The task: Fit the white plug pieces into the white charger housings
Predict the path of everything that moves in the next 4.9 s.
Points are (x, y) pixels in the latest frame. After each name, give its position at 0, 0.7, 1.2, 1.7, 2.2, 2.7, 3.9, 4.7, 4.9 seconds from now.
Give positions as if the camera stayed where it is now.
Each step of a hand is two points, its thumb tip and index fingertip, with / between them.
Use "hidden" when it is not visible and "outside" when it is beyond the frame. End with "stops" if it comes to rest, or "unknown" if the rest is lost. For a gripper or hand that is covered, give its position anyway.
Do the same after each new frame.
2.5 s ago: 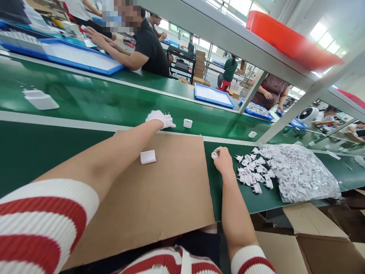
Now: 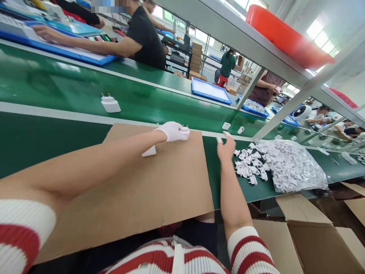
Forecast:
white charger housing: (183, 134) (34, 93) stops
white two-pin plug piece: (185, 130) (140, 109) stops
white charger housing: (149, 151) (150, 151) (153, 148) (184, 151) (177, 150) (178, 144) (43, 96) stops
white two-pin plug piece: hidden (224, 148) (205, 149) (196, 149) (181, 149) (182, 141) (38, 89) stops
white charger housing: (226, 126) (226, 126) (226, 126) (226, 126) (226, 126) (226, 126) hidden hidden (181, 150)
white two-pin plug piece: hidden hidden (226, 153) (226, 153) (226, 153) (226, 153) (206, 144) (192, 149) (189, 147)
left hand: (188, 139)/(183, 138) (161, 154)/(163, 139) (154, 154)/(161, 145) (189, 157)/(186, 150) (192, 156)/(190, 152) (187, 146)/(182, 147) unknown
right hand: (219, 140)/(224, 135) (227, 147)/(226, 141) (203, 144)/(203, 141) (194, 148)/(197, 145) (192, 152)/(187, 152) (199, 148)/(200, 139) (201, 143)/(202, 141) (194, 148)/(194, 146) (198, 148)/(193, 144)

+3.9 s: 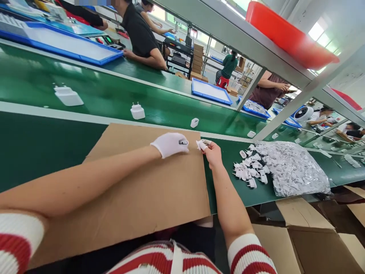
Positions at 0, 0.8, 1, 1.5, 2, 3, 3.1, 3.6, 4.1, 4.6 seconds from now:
white charger housing: hidden hidden (175, 151) (176, 151) (177, 151) (177, 151) (177, 152) (153, 112) (33, 90) (33, 90)
white two-pin plug piece: (201, 145) (187, 150) (184, 147) (182, 150) (183, 150) (182, 149) (182, 150) (156, 109) (22, 79) (22, 79)
white charger housing: (194, 123) (194, 123) (194, 123) (194, 123) (194, 123) (194, 123) (194, 123) (194, 123) (113, 108) hidden
white two-pin plug piece: hidden hidden hidden hidden hidden hidden hidden hidden (213, 150) (205, 147)
right hand: (197, 143)/(199, 141) (190, 149)/(190, 146) (194, 148)/(190, 144) (196, 154)/(191, 155) (196, 154)/(190, 155) (195, 154)/(188, 153) (195, 154)/(188, 152) (235, 153)/(245, 152) (219, 153)/(216, 152) (202, 149)/(207, 144)

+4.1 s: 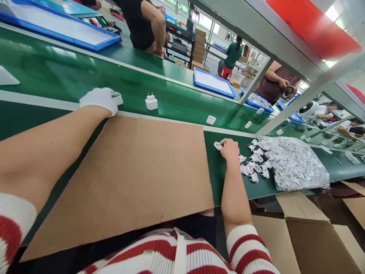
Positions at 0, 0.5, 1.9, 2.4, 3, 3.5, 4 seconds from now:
white charger housing: (116, 99) hidden (174, 146) (178, 148) (160, 108) (78, 96) (78, 96)
white two-pin plug piece: (218, 145) (213, 145) (171, 145) (181, 147) (124, 117) (70, 88) (70, 88)
white charger housing: (211, 120) (211, 120) (211, 120) (211, 120) (211, 120) (143, 109) (167, 132)
white two-pin plug piece: hidden (215, 140) (215, 140) (215, 140) (213, 139) (196, 145) (199, 144)
right hand: (222, 148)/(219, 146) (205, 143)/(210, 139) (195, 145)/(187, 144) (194, 143)/(190, 137) (212, 142)/(214, 136) (192, 143)/(198, 136) (196, 144)/(197, 139)

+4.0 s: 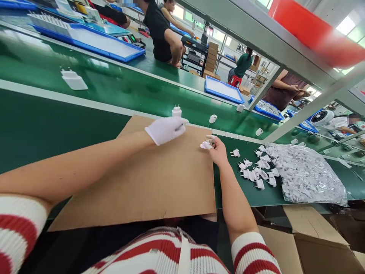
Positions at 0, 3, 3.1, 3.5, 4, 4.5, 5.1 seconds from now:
white charger housing: (180, 127) (142, 101) stops
white two-pin plug piece: (206, 145) (140, 95) stops
white charger housing: (213, 119) (193, 145) (193, 145) (193, 145) (189, 144) (194, 145) (196, 149)
white two-pin plug piece: (235, 153) (211, 142) (209, 143) (201, 141) (195, 142) (198, 143) (200, 146)
left hand: (182, 128)/(185, 123) (187, 146)/(194, 145) unknown
right hand: (204, 146)/(204, 141) (204, 140)/(207, 140) (203, 140)/(207, 141) (202, 140)/(201, 138) (206, 148)/(199, 146) (206, 148)/(199, 147) (234, 161)/(246, 153)

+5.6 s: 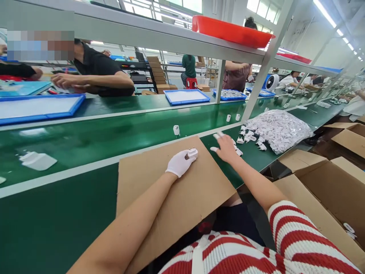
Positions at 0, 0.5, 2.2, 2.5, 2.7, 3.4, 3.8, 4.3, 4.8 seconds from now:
white charger housing: (190, 155) (189, 151) (114, 140) stops
white two-pin plug piece: (193, 152) (192, 149) (109, 136) stops
white charger housing: (176, 130) (176, 130) hidden hidden (163, 134) (193, 145) (188, 144) stops
white two-pin plug piece: hidden hidden (207, 131) (201, 137) (200, 143) (197, 139) (197, 139) (189, 141) (190, 144)
left hand: (194, 158)/(192, 155) (193, 156)/(192, 152) (151, 144)/(146, 132) unknown
right hand: (212, 149)/(213, 139) (192, 156)/(193, 158) (204, 143)/(203, 138) (197, 148)/(196, 143) (197, 153)/(194, 146) (193, 147)/(194, 144) (201, 147)/(200, 145) (199, 148)/(193, 145) (201, 152)/(194, 153)

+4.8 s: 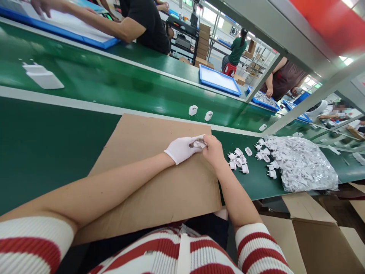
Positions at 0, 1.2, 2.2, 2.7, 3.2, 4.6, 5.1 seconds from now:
white charger housing: (195, 145) (103, 93) stops
white two-pin plug piece: (200, 143) (95, 82) stops
white charger housing: (209, 116) (209, 116) (170, 138) (198, 146) (194, 144) (193, 144) (171, 109)
white two-pin plug piece: hidden (229, 148) (207, 145) (209, 140) (206, 145) (199, 141) (175, 105)
left hand: (203, 148)/(201, 144) (188, 118)/(183, 95) (173, 138)/(180, 130) (198, 148)/(197, 144) (199, 148)/(199, 144) (199, 148)/(196, 147) (181, 111)/(173, 109)
right hand: (207, 147)/(199, 145) (231, 147)/(227, 142) (202, 144)/(205, 143) (205, 139)/(208, 136) (207, 145)/(205, 139) (202, 145)/(197, 140) (224, 151)/(221, 145)

